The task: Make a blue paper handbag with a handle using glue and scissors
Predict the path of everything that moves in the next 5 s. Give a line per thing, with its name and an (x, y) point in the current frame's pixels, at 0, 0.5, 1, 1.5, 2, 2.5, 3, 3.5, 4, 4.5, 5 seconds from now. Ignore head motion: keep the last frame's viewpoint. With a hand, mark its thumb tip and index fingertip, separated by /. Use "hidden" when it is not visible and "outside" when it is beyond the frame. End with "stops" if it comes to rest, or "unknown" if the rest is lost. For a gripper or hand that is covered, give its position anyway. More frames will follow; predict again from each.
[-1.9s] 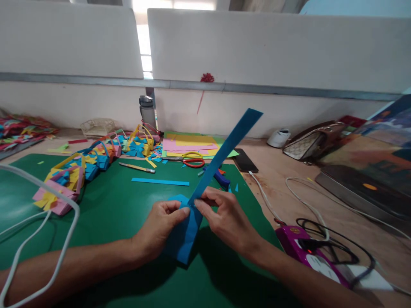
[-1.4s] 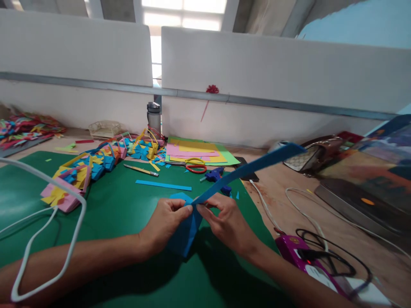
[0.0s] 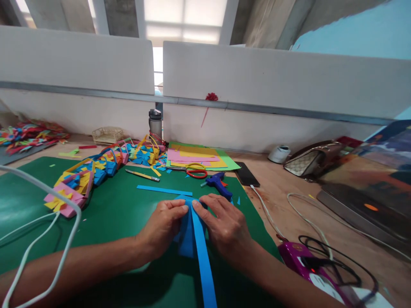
blue folded paper bag: (186, 228) (187, 224) (186, 208) (186, 203) (189, 209) (188, 211) (191, 209) (191, 197) (191, 182) stops
long blue paper strip: (203, 257) (197, 255) (184, 257) (173, 257) (183, 264) (187, 262) (182, 263) (190, 224) (196, 212) (197, 206) (201, 210)
left hand: (196, 206)/(192, 212) (196, 203)/(193, 208) (193, 200)/(188, 208) (191, 203)/(189, 206) (194, 214)/(184, 231) (194, 213)/(188, 228) (199, 210)/(192, 220) (194, 177)/(188, 179) (191, 164)/(186, 164) (191, 166)/(186, 166) (195, 171)/(188, 172)
right hand: (204, 211)/(192, 203) (203, 212)/(191, 200) (202, 220)/(185, 207) (200, 223)/(184, 215) (197, 212)/(201, 212) (200, 211)/(199, 214) (200, 210)/(200, 198) (203, 200)/(206, 213) (193, 209)/(195, 223) (192, 207)/(192, 217) (194, 203)/(195, 216)

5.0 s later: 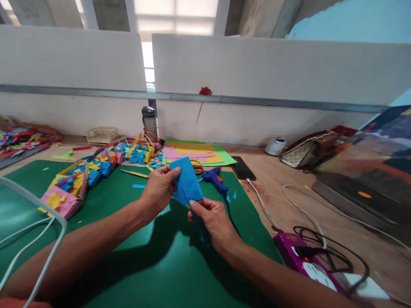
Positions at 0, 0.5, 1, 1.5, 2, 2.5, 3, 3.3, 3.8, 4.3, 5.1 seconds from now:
blue folded paper bag: (186, 181) (186, 181) (184, 183) (184, 184) (185, 184) (185, 184) (181, 184) (178, 178) (152, 153) (151, 152) (157, 151)
long blue paper strip: (195, 205) (195, 202) (193, 205) (194, 207) (195, 208) (194, 207) (188, 208) (186, 203) (167, 170) (165, 166) (165, 177)
scissors with red and yellow handles: (196, 168) (196, 168) (196, 168) (196, 168) (196, 168) (196, 168) (196, 168) (196, 168) (196, 168) (183, 162) (215, 169)
left hand: (187, 167)/(181, 168) (191, 189)/(180, 195) (188, 190)/(178, 195) (187, 191)/(179, 195) (189, 191)/(179, 195) (190, 191)/(178, 195) (182, 187)/(169, 188) (181, 184)/(170, 186) (159, 160)/(149, 165) (156, 156)/(149, 160) (159, 159)/(147, 161)
right hand: (188, 199)/(189, 212) (190, 198)/(191, 210) (188, 203)/(190, 212) (188, 204)/(190, 214) (188, 204)/(190, 214) (188, 204)/(190, 214) (189, 198)/(192, 211) (188, 198)/(192, 214) (186, 188)/(179, 198) (185, 169)/(185, 164) (208, 178)/(205, 169)

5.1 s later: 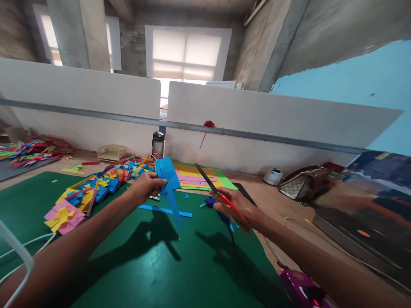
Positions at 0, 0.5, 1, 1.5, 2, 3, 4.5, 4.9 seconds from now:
blue folded paper bag: (167, 175) (181, 180) (183, 190) (185, 195) (186, 195) (185, 193) (191, 202) (193, 212)
long blue paper strip: (172, 199) (177, 209) (177, 217) (177, 222) (179, 221) (183, 201) (186, 199) (190, 208)
scissors with red and yellow handles: (220, 196) (232, 232) (217, 226) (213, 227) (212, 228) (214, 228) (187, 229) (187, 229)
left hand: (169, 182)/(157, 182) (178, 188)/(168, 187) (181, 198)/(168, 196) (183, 202)/(171, 200) (183, 203)/(171, 200) (183, 201)/(171, 199) (193, 206)/(181, 208) (196, 208)/(186, 215)
right hand: (212, 204)/(208, 195) (222, 246)/(219, 232) (208, 248)/(208, 233) (206, 250)/(215, 240) (204, 250)/(216, 240) (207, 246)/(218, 238) (203, 215)/(197, 210) (206, 221)/(199, 221)

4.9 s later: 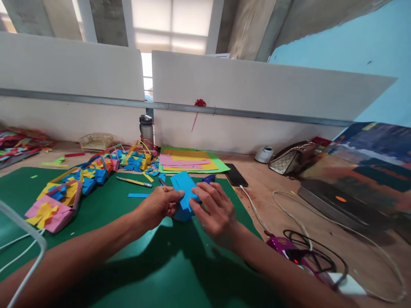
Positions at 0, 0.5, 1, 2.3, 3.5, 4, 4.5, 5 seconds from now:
blue folded paper bag: (184, 195) (184, 211) (183, 225) (179, 229) (167, 199) (166, 194) (166, 199) (176, 217)
dark blue glue gun: (207, 180) (207, 180) (207, 180) (207, 180) (206, 183) (222, 164) (225, 201) (227, 203)
left hand: (188, 190)/(178, 198) (180, 195)/(189, 186) (187, 207)/(203, 207) (187, 211)/(203, 210) (169, 186)/(177, 189) (175, 185)/(178, 188) (177, 187)/(181, 191) (181, 197)/(191, 203)
right hand: (197, 203)/(190, 203) (203, 197)/(198, 200) (199, 205)/(194, 209) (206, 210)/(199, 215) (207, 187)/(209, 181) (217, 171)/(219, 168) (217, 214)/(209, 198) (221, 211)/(218, 190)

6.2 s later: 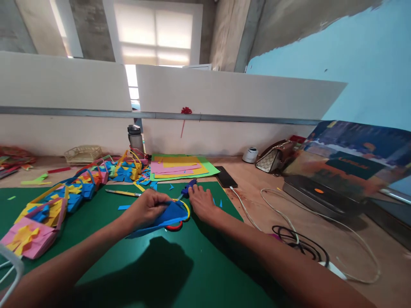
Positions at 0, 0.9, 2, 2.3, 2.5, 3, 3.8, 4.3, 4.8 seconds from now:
blue folded paper bag: (161, 218) (163, 231) (162, 241) (162, 243) (162, 244) (161, 244) (162, 244) (166, 246) (168, 246)
left hand: (169, 207)/(175, 210) (173, 211)/(182, 216) (173, 216)/(184, 224) (175, 218)/(183, 226) (175, 220)/(185, 226) (173, 220)/(185, 228) (175, 220)/(188, 224) (176, 221)/(189, 225) (179, 223)/(189, 229)
right hand: (193, 195)/(188, 190) (185, 216)/(180, 222) (189, 224)/(191, 231) (201, 226)/(192, 232) (201, 225)/(193, 234) (198, 224)/(191, 235) (198, 224)/(191, 234) (197, 220)/(194, 233) (203, 224)/(191, 232)

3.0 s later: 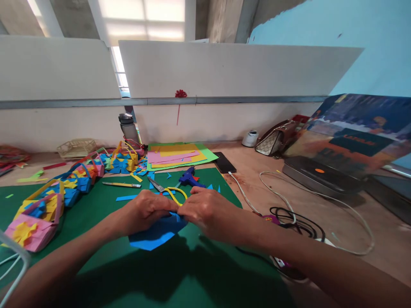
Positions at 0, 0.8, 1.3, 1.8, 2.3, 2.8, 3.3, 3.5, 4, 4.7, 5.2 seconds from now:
blue folded paper bag: (158, 232) (158, 232) (162, 234) (163, 234) (164, 235) (164, 233) (164, 223) (165, 223) (167, 216) (174, 217) (173, 219)
left hand: (169, 208)/(182, 215) (171, 209)/(185, 212) (172, 209)/(186, 213) (175, 211)/(186, 216) (172, 209)/(187, 210) (171, 208)/(185, 205) (173, 214)/(184, 208) (172, 219)/(186, 210) (170, 224)/(181, 216) (162, 193)/(167, 191) (164, 195)/(170, 194)
right hand: (194, 211)/(188, 222) (194, 211)/(187, 220) (192, 208)/(190, 221) (199, 211)/(187, 220) (192, 210)/(183, 215) (188, 208)/(188, 214) (193, 219)/(186, 213) (191, 222)/(186, 215) (192, 235)/(184, 228) (200, 230)/(194, 222) (206, 231)/(197, 225)

